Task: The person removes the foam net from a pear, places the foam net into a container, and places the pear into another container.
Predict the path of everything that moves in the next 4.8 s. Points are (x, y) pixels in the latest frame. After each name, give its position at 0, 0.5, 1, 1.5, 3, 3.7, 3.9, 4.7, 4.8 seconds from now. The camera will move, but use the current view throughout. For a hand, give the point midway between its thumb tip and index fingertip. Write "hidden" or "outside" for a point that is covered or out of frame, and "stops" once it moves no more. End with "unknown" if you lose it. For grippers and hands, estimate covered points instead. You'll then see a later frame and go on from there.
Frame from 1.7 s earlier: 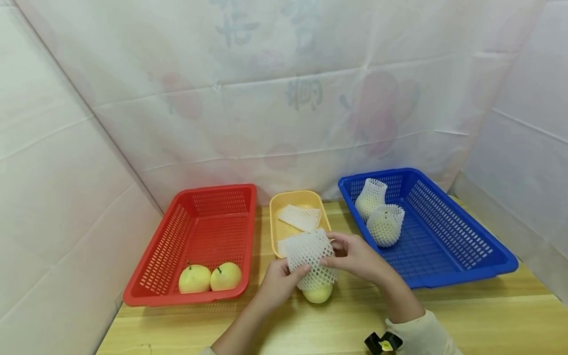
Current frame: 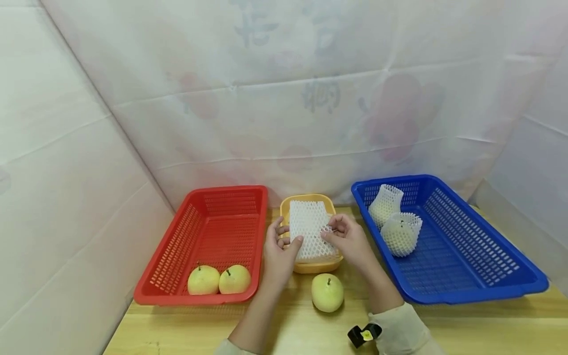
yellow pear: (328, 293) (328, 293) (328, 293) (328, 293) (327, 293) (329, 291) (327, 285) (323, 279) (321, 276)
white foam net: (311, 230) (312, 215) (305, 215) (304, 216) (311, 219) stops
left hand: (296, 228) (299, 216) (299, 217) (312, 237) (313, 242) (329, 241) (330, 249) (333, 272) (330, 268)
right hand: (330, 230) (328, 222) (323, 226) (317, 231) (327, 282) (332, 276) (333, 269) (323, 259) (321, 257)

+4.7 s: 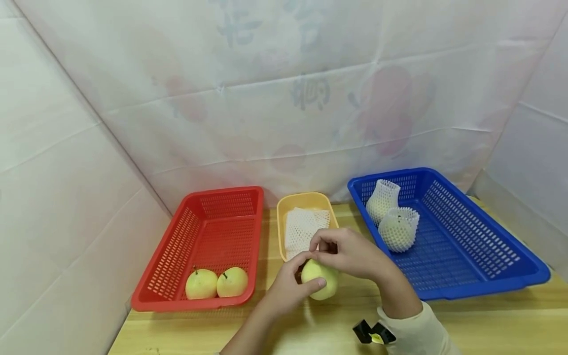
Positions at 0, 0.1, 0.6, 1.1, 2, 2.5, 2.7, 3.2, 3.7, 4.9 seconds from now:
yellow pear: (319, 279) (318, 276) (309, 266) (302, 260) (306, 253) (305, 251) (305, 251) (298, 250) (287, 246) (183, 242)
left hand: (329, 271) (326, 267) (312, 255) (305, 249) (306, 246) (300, 244) (303, 244) (298, 240) (292, 238) (192, 235)
right hand: (317, 259) (316, 257) (312, 253) (306, 259) (306, 254) (306, 252) (305, 253) (301, 248) (288, 250) (239, 280)

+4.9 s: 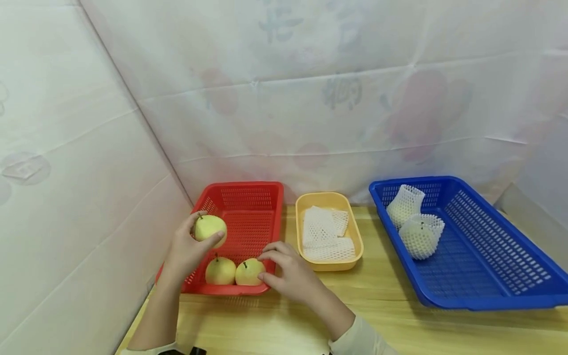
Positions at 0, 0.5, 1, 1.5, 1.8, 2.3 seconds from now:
yellow pear: (210, 231) (212, 246) (210, 251) stops
left hand: (216, 225) (216, 242) (213, 246) (211, 239) (223, 230) (274, 231)
right hand: (260, 271) (261, 273) (262, 275) (292, 265) (339, 245) (406, 221)

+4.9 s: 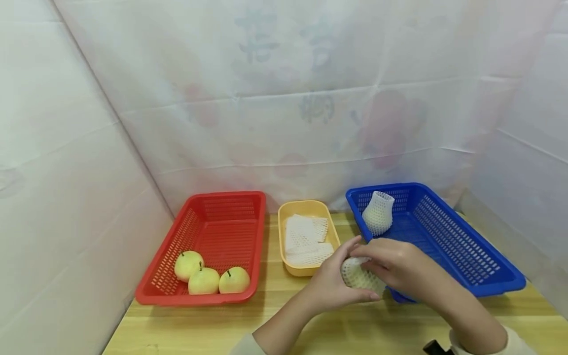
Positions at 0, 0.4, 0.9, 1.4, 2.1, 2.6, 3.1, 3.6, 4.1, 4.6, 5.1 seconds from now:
yellow pear: (363, 279) (341, 300) (325, 306) stops
white foam net: (360, 274) (338, 291) (322, 298) (319, 302) (322, 303) (321, 302) (321, 301) (321, 301) (320, 299) (321, 297) (320, 294)
left hand: (374, 266) (358, 291) (339, 295) (335, 301) (329, 290) (330, 291) (331, 289) (332, 295) (325, 292) stops
right hand: (361, 265) (337, 282) (317, 290) (314, 295) (329, 297) (330, 295) (329, 297) (328, 301) (327, 294) (326, 289) (326, 288)

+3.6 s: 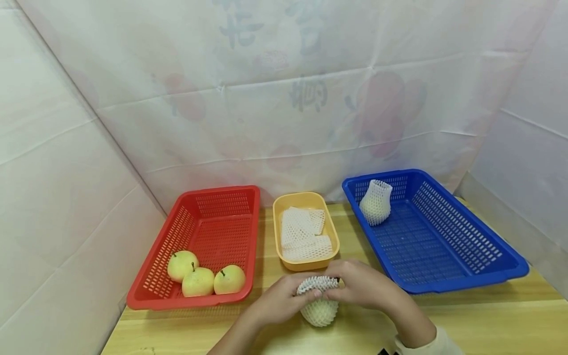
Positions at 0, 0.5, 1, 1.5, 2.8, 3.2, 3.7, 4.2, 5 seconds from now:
white foam net: (319, 299) (318, 297) (318, 295) (317, 292) (315, 282) (317, 279) (317, 277) (317, 274) (309, 252)
left hand: (329, 293) (322, 289) (324, 288) (322, 291) (320, 288) (321, 290) (319, 288) (317, 283) (309, 262)
right hand: (326, 299) (324, 292) (323, 287) (323, 286) (325, 286) (326, 287) (329, 287) (328, 286) (328, 245)

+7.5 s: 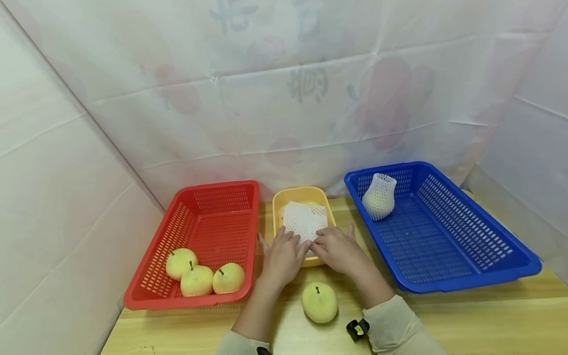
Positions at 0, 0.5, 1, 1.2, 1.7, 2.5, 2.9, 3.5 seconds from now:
yellow pear: (319, 302) (319, 302) (319, 302) (319, 304) (318, 300) (319, 280) (318, 274) (316, 271)
right hand: (316, 248) (319, 247) (319, 298) (322, 302) (319, 295) (320, 269) (322, 262) (320, 258)

